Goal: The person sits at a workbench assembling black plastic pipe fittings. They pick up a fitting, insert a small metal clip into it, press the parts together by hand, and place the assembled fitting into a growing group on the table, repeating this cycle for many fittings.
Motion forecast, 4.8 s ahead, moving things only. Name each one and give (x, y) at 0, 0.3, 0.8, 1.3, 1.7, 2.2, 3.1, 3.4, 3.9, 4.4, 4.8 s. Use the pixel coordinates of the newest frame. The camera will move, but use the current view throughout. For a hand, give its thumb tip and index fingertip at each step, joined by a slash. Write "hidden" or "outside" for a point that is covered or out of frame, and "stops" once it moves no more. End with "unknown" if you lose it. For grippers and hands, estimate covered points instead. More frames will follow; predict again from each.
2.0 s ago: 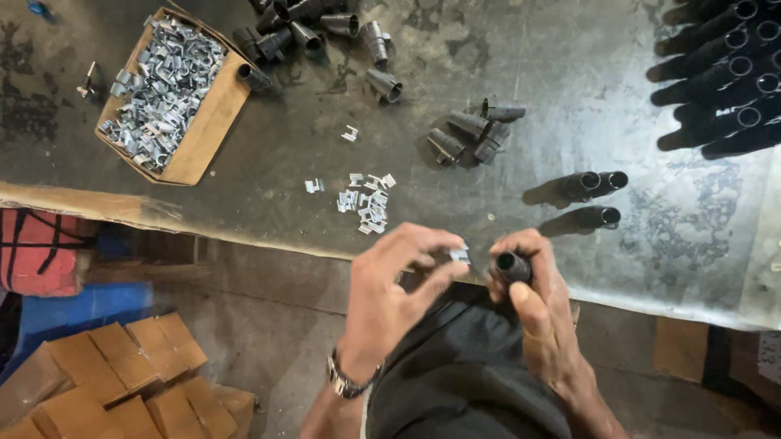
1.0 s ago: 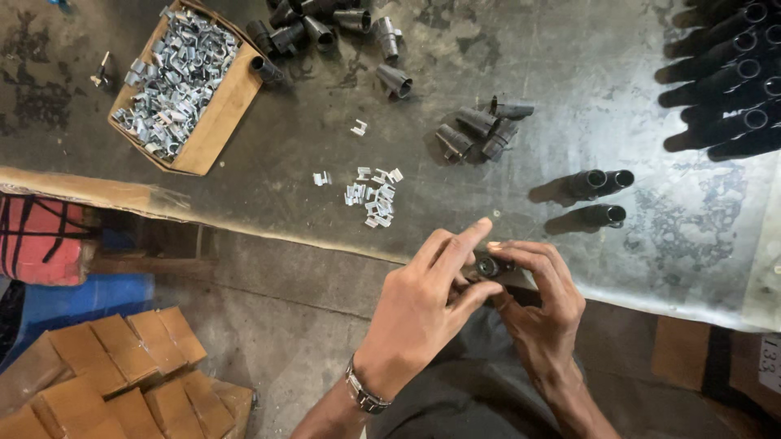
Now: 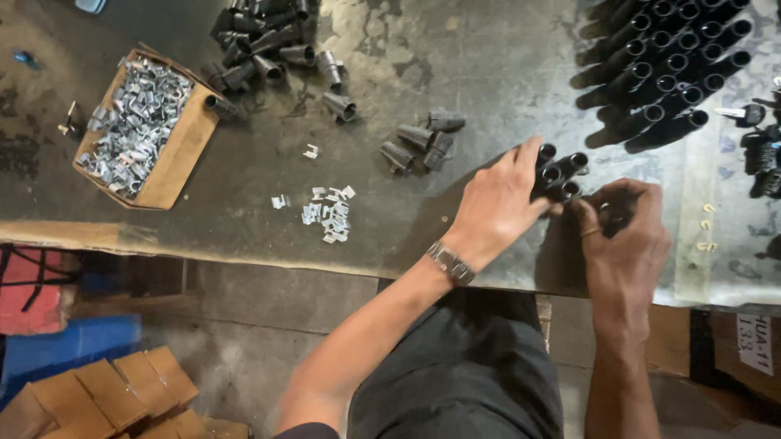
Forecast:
black plastic pipe fitting: (549, 176) (603, 118) (621, 109) stops
black plastic pipe fitting: (543, 154) (599, 95) (617, 86) stops
black plastic pipe fitting: (572, 163) (638, 114) (658, 109) stops
black plastic pipe fitting: (565, 191) (620, 134) (636, 129) stops
black plastic pipe fitting: (438, 151) (438, 151) (438, 151) (444, 158) (471, 204) (471, 246) (527, 240) (509, 244) (494, 248) (491, 246) (495, 237)
small metal clip: hidden hidden hidden hidden (398, 228) (425, 244) (473, 274) (444, 268) (480, 247) (481, 249) hidden
left hand: (551, 205)/(537, 141) (596, 153)/(578, 74) (477, 255)/(477, 204) (367, 192)/(366, 178) (402, 236)/(390, 221) (450, 260)/(447, 249) (474, 283)/(470, 263) (461, 266)/(451, 258) (484, 260)/(476, 237) (487, 261)/(482, 238) (503, 269)/(494, 213)
right hand: (579, 205)/(612, 188) (596, 201)/(631, 191) (555, 209)/(572, 191) (466, 177)/(435, 140) (483, 222)/(470, 190) (477, 263)/(486, 233) (515, 254)/(533, 230) (501, 260)/(519, 234) (491, 260)/(507, 237) (489, 258)/(503, 238) (495, 262)/(513, 228)

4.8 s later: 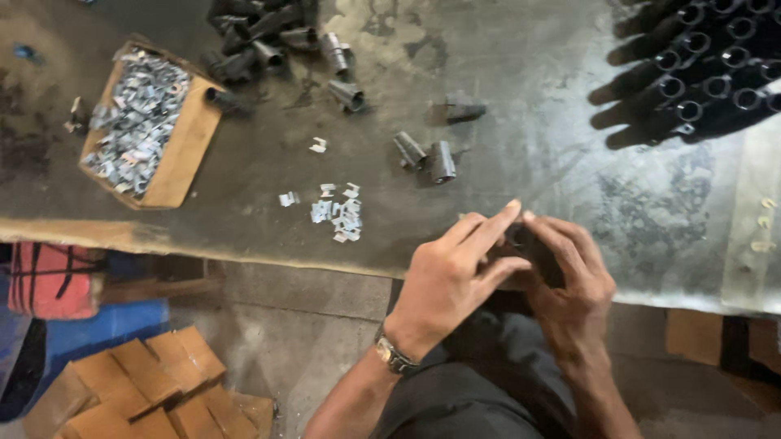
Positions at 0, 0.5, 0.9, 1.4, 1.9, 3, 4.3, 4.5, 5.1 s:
black plastic pipe fitting: (516, 234) (572, 205) (624, 179) stops
black plastic pipe fitting: (442, 161) (442, 161) (467, 178) (495, 256) (484, 271) (547, 250) (583, 221) stops
black plastic pipe fitting: (410, 150) (410, 150) (410, 150) (410, 150) (410, 150) (410, 150) (494, 231) (508, 254) (487, 270)
small metal clip: hidden hidden (391, 205) (468, 272) (471, 273) hidden hidden hidden hidden
small metal clip: hidden hidden hidden hidden hidden hidden (427, 220) (423, 239) (474, 278)
left hand: (524, 267)/(515, 207) (356, 200)/(342, 173) (405, 208)/(390, 200) (457, 279)/(463, 260) (471, 284)/(461, 263) (441, 260)/(427, 242) (430, 230)/(428, 215) (432, 247)/(426, 227) (479, 291)/(471, 265)
right hand: (516, 257)/(535, 222) (536, 202)/(582, 168) (460, 195)/(476, 160) (503, 268)/(496, 241) (484, 288)/(493, 256) (531, 255)/(557, 237) (478, 243)/(503, 211) (501, 262)/(507, 234) (484, 284)/(494, 252)

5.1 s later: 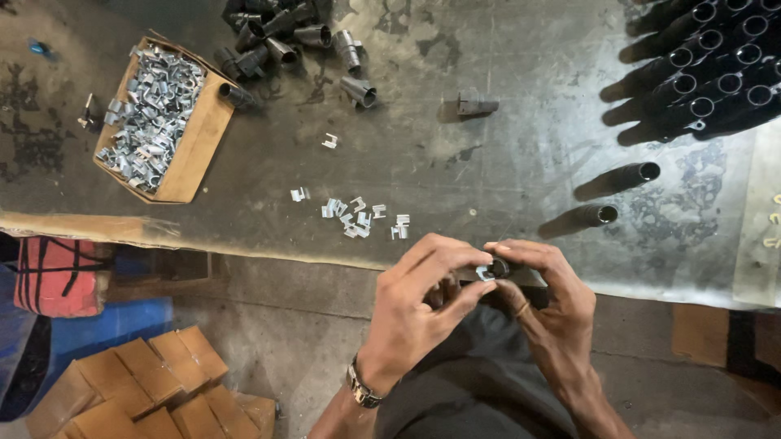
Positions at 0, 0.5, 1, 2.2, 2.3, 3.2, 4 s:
black plastic pipe fitting: (498, 266) (496, 262) (499, 258) (505, 224) (506, 221) (559, 191) (559, 191)
black plastic pipe fitting: (477, 107) (477, 107) (477, 107) (477, 107) (477, 107) (477, 107) (449, 228)
small metal clip: (484, 273) (491, 263) (495, 259) hidden hidden hidden hidden
left hand: (489, 287)/(482, 260) (503, 284)/(493, 242) (507, 280)/(499, 235) (514, 237)/(510, 211) (513, 227)/(507, 201) (389, 225)/(380, 201) (421, 249)/(410, 223)
right hand: (494, 280)/(504, 248) (492, 275)/(509, 246) (500, 272)/(516, 244) (512, 256)/(552, 224) (520, 252)/(555, 226) (468, 200)/(470, 165) (444, 241)/(450, 208)

